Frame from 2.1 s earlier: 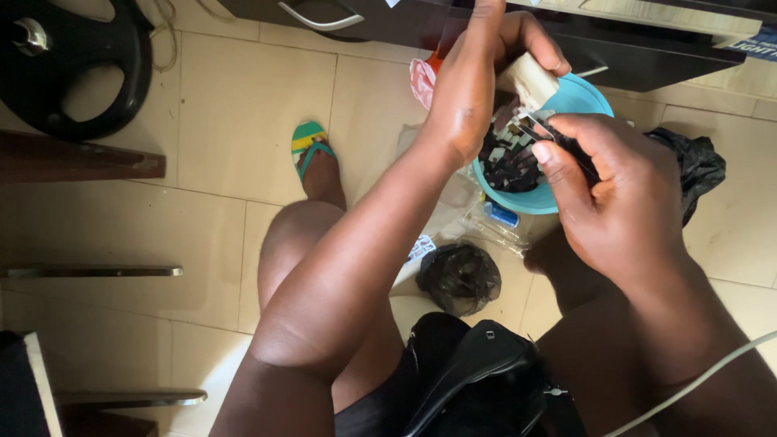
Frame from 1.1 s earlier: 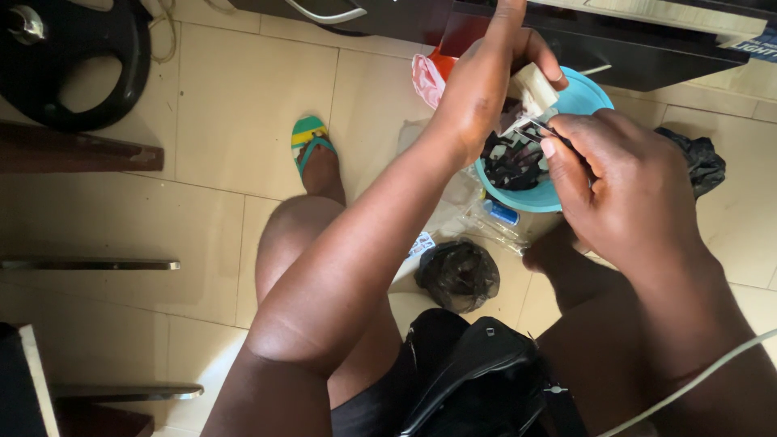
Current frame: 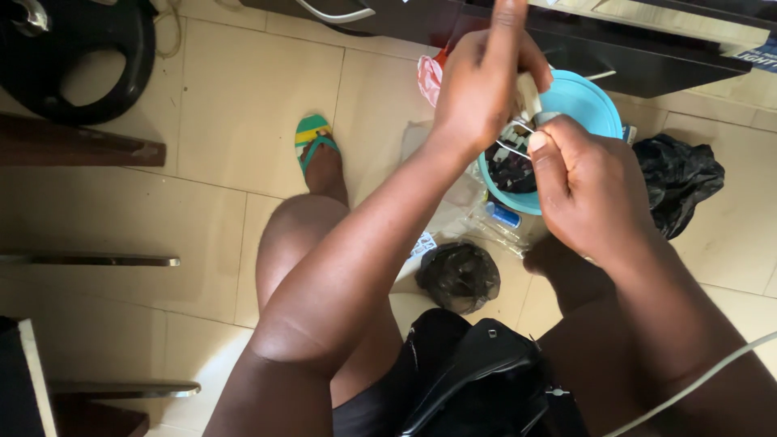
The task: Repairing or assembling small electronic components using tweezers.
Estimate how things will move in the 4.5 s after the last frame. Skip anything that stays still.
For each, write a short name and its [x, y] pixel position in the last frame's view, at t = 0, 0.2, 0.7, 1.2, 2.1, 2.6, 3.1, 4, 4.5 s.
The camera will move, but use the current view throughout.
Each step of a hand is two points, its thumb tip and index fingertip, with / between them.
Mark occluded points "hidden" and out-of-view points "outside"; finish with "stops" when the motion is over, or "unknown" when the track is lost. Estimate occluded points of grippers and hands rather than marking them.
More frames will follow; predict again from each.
cream plastic electrical component: [527, 96] [502, 62] [488, 66] [512, 61] [581, 62] [640, 122] [673, 93] [495, 200] hidden
black-handled metal tweezer tool: [518, 138] [519, 129] [612, 105] outside hidden hidden hidden hidden hidden
left hand: outside/[540, 87] outside/[504, 45] outside/[486, 17] outside/[511, 22] [604, 80]/[591, 6] [634, 111]/[659, 79] [545, 86]/[517, 96] [471, 168]/[454, 141] [503, 165]/[485, 143]
right hand: [535, 139]/[534, 142] [534, 129]/[538, 128] [611, 113]/[616, 110] [674, 20]/[688, 6] [570, 106]/[577, 46] [629, 135]/[611, 106] [658, 120]/[670, 78] [493, 217]/[503, 195] [435, 200]/[441, 184]

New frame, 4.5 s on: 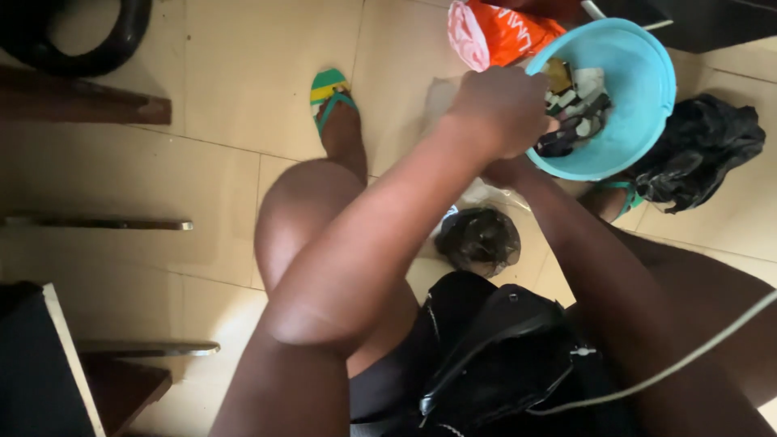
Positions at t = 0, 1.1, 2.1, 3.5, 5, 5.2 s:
left hand: [553, 127]/[533, 100] [575, 136]/[552, 110] [577, 150]/[560, 135] [632, 156]/[738, 94] [622, 129]/[734, 54] [620, 124]/[712, 60]
right hand: [462, 161]/[468, 144] [499, 153]/[505, 148] [572, 156]/[571, 132] [580, 161]/[578, 116] [570, 136]/[563, 89] [574, 137]/[567, 98]

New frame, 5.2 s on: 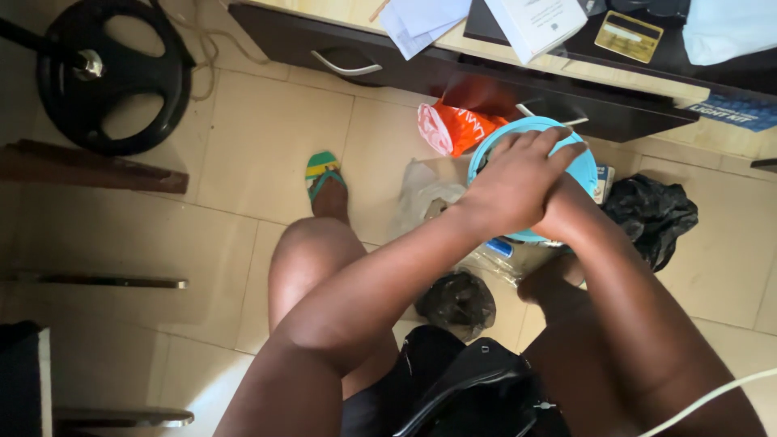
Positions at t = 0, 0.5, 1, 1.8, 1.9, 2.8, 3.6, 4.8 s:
left hand: [537, 189]/[584, 144] [538, 189]/[580, 122] [536, 190]/[582, 120] [516, 171]/[516, 93] [506, 185]/[502, 135] [504, 189]/[489, 164] [528, 197]/[510, 173] [529, 192]/[520, 167]
right hand: [514, 203]/[506, 174] [515, 201]/[512, 180] [515, 202]/[509, 180] [510, 197]/[519, 191] [511, 198]/[517, 192] [538, 185]/[545, 187] [554, 205]/[553, 203] [627, 185]/[634, 186]

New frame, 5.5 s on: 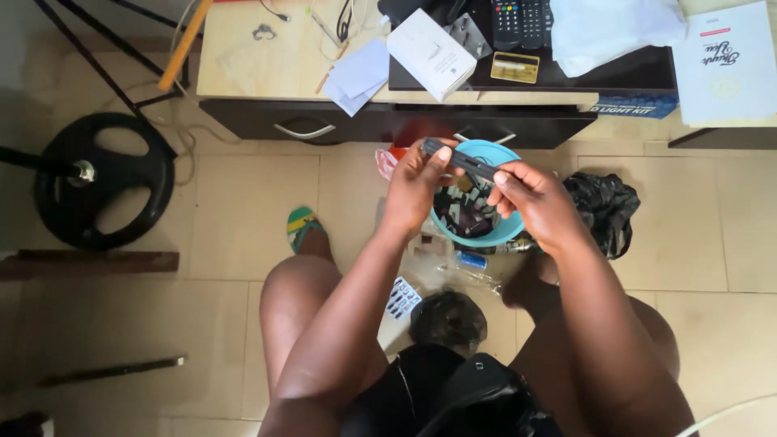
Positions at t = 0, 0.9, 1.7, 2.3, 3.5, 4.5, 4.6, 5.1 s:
long flat black bar: [464, 161] [449, 165] [466, 141] [474, 134] [468, 148] [500, 155] [497, 164] [433, 143]
left hand: [447, 152]/[454, 144] [451, 153]/[452, 152] [464, 156]/[474, 146] [471, 155]/[484, 146] [425, 128]/[426, 116] [463, 156]/[474, 163] [468, 160]/[482, 175] [430, 142]/[446, 156]
right hand: [499, 177]/[489, 182] [469, 193]/[470, 194] [493, 166]/[484, 169] [486, 163]/[478, 168] [502, 157]/[507, 145] [541, 134]/[544, 122] [535, 136]/[536, 126] [497, 181]/[500, 160]

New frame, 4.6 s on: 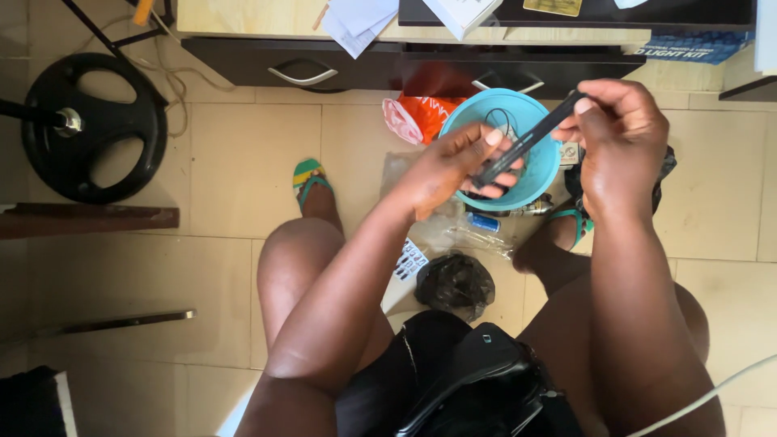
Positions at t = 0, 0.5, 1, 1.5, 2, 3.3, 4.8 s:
long flat black bar: [529, 137] [453, 106] [405, 96] [386, 110] [391, 112] [422, 275] [479, 272]
left hand: [494, 131]/[509, 149] [448, 105]/[467, 122] [392, 90]/[416, 102] [372, 86]/[395, 94] [377, 87]/[398, 97] [410, 273]/[441, 269] [450, 307]/[461, 284]
right hand: [582, 102]/[585, 89] [526, 155]/[532, 128] [552, 161]/[556, 151] [538, 162]/[545, 150] [569, 163]/[567, 156] [562, 196]/[561, 194] [510, 249]/[504, 247]

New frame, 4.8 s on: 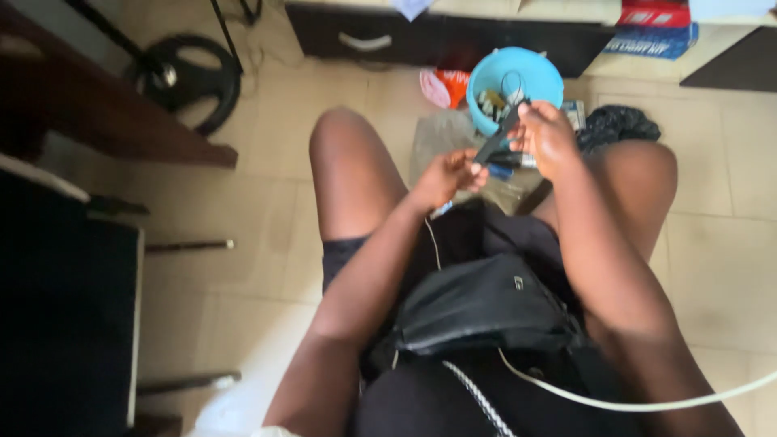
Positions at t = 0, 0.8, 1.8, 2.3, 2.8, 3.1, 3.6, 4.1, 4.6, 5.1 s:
long flat black bar: [500, 134] [507, 105] [519, 95] [504, 122] [500, 116] [470, 81] [454, 21] [455, 5] outside outside
left hand: [478, 164]/[486, 152] [477, 123]/[477, 112] [476, 120]/[482, 116] [488, 113]/[506, 134] [486, 115]/[500, 138] [459, 77]/[479, 96] [441, 13]/[461, 30] [453, 3]/[462, 13] outside/[477, 0] outside
right hand: [523, 106]/[518, 112] [534, 95]/[532, 103] [545, 78]/[544, 80] [523, 98]/[516, 94] [516, 97]/[504, 98] [535, 82]/[527, 88] [557, 13]/[552, 20] outside outside [565, 6]/[558, 9]

